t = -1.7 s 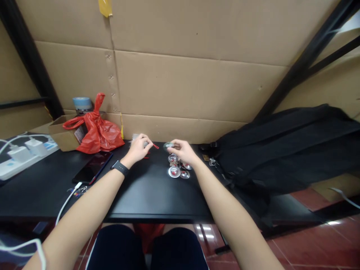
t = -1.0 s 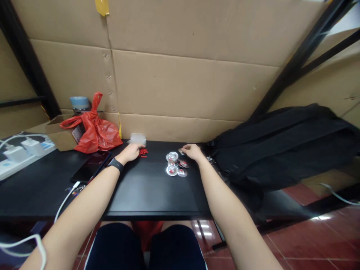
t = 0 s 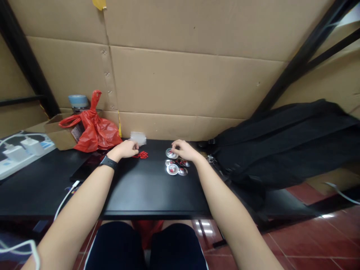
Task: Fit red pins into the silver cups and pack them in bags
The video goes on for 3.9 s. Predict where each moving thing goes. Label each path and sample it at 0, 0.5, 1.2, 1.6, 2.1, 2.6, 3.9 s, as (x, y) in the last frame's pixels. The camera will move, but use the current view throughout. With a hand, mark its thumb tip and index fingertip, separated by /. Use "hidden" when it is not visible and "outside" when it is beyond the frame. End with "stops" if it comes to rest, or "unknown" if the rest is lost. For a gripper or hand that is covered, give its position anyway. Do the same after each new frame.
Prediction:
silver cup: (170, 153) (169, 148) (162, 149) (160, 148) (183, 149) (183, 150) hidden
silver cup: (174, 154) (174, 154) (174, 154) (174, 154) (174, 154) (174, 154) (171, 143)
red pin: (172, 153) (170, 148) (163, 148) (158, 148) (141, 153) hidden hidden
red pin: hidden hidden hidden hidden (174, 155) (174, 155) (148, 145)
left hand: (137, 152)/(138, 151) (141, 154)/(140, 155) (160, 151)/(162, 151) (157, 148)/(157, 148) (141, 154)/(141, 154) (143, 150)/(142, 153) (146, 144)/(145, 146)
right hand: (172, 150)/(173, 152) (172, 145)/(175, 148) (161, 144)/(164, 148) (160, 147)/(163, 147) (182, 149)/(185, 147) (182, 150)/(182, 149) (167, 147)/(171, 145)

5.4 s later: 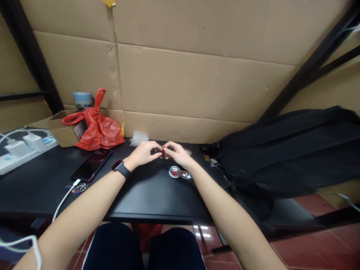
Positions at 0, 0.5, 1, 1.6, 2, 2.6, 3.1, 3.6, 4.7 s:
silver cup: (164, 151) (162, 151) (183, 146) (186, 151) hidden hidden hidden hidden hidden
silver cup: (182, 163) (182, 163) (182, 163) (182, 163) (183, 163) (164, 146) (166, 144) (186, 151) hidden
silver cup: (187, 165) (187, 165) (187, 165) (187, 165) (187, 165) (187, 165) (187, 165) (187, 165) (165, 150)
red pin: (164, 150) (161, 150) (146, 149) (148, 152) hidden hidden hidden hidden hidden
red pin: hidden hidden hidden hidden hidden (164, 144) (164, 146) (146, 151) hidden
left hand: (161, 154)/(162, 153) (162, 153)/(161, 154) (143, 149)/(147, 149) (145, 149)/(149, 150) (145, 149)/(150, 150) (164, 147)/(163, 147) (161, 147)/(162, 149) (145, 150)/(145, 151) (166, 152)/(166, 152)
right hand: (163, 149)/(164, 150) (161, 153)/(165, 153) (181, 148)/(183, 146) (186, 152)/(187, 151) (186, 165)/(187, 164) (165, 144)/(166, 144) (166, 149)/(169, 139) (187, 153)/(187, 145) (166, 149)/(168, 151)

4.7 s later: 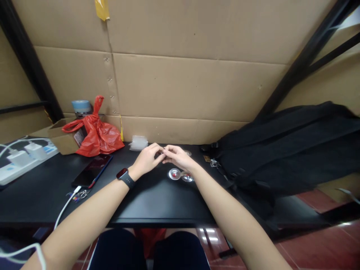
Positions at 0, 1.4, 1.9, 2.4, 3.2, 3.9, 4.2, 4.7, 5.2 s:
silver cup: (174, 174) (172, 172) (163, 157) (186, 151) hidden hidden hidden hidden hidden
silver cup: (187, 177) (187, 177) (187, 177) (187, 177) (187, 181) (162, 153) (162, 152) (193, 145) (188, 146)
red pin: (174, 175) (172, 172) (162, 156) (147, 157) hidden hidden hidden hidden hidden
red pin: hidden hidden hidden (188, 175) (176, 164) (163, 153) (160, 153) (144, 156) hidden
left hand: (165, 154)/(164, 155) (150, 154)/(150, 155) (163, 156)/(163, 157) (147, 157)/(146, 157) (152, 156)/(152, 158) (160, 155)/(160, 155) (157, 155)/(157, 155) (145, 156)/(142, 158) (144, 156)/(139, 159)
right hand: (164, 152)/(167, 154) (173, 175)/(179, 173) (160, 155)/(165, 157) (183, 152)/(188, 150) (187, 184)/(180, 174) (160, 162)/(161, 149) (161, 157)/(161, 151) (190, 143)/(192, 145) (190, 142)/(189, 141)

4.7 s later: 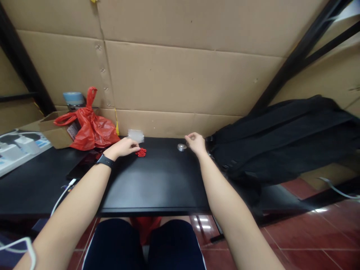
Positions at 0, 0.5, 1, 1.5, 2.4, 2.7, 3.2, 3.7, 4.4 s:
silver cup: (188, 139) (184, 140) (182, 146) hidden hidden hidden hidden hidden hidden
stack of silver cups: (182, 148) (182, 148) (182, 148) (179, 147) (168, 150) (169, 150) (170, 149) (174, 149) (175, 150)
left hand: (141, 149)/(138, 152) (140, 149)/(135, 152) (138, 149)/(137, 152) (132, 153)/(139, 150) (132, 159)/(134, 150) (132, 161)/(134, 151) (132, 161)/(134, 152) (133, 161)/(134, 151) (133, 158)/(133, 152)
right hand: (185, 137)/(188, 139) (185, 136)/(185, 135) (183, 143)/(182, 144) (177, 151)/(178, 145) (170, 151)/(168, 148) (172, 150)/(171, 148) (171, 149)/(171, 148) (173, 149)/(175, 149) (174, 148)/(176, 150)

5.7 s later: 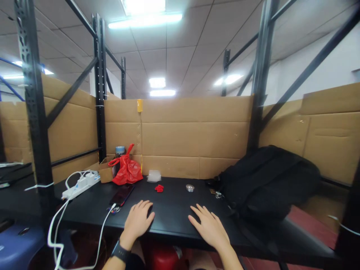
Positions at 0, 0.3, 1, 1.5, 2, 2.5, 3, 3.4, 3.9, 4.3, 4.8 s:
silver cup: hidden hidden hidden hidden hidden hidden hidden (186, 182) (175, 184) stops
red pin: hidden hidden hidden hidden hidden hidden hidden (163, 182) (168, 185) stops

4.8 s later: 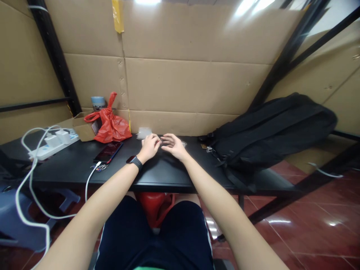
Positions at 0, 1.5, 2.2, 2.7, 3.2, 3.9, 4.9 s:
silver cup: (163, 140) (164, 146) (169, 153) stops
silver cup: hidden hidden hidden (181, 143) (181, 142) (163, 140) (163, 142)
red pin: (161, 141) (165, 145) (169, 150) (169, 150) (169, 150) hidden hidden
red pin: hidden hidden hidden hidden (151, 144) (159, 140) (162, 141)
left hand: (160, 143)/(160, 144) (166, 148)/(166, 144) (149, 150)/(150, 147) (151, 149)/(151, 149) (152, 146)/(151, 147) (159, 141)/(159, 142) (160, 141)/(160, 142)
right hand: (162, 149)/(164, 138) (166, 143)/(167, 146) (180, 145)/(181, 141) (181, 145)/(182, 143) (181, 143)/(184, 142) (163, 143)/(169, 141) (163, 143)/(163, 145)

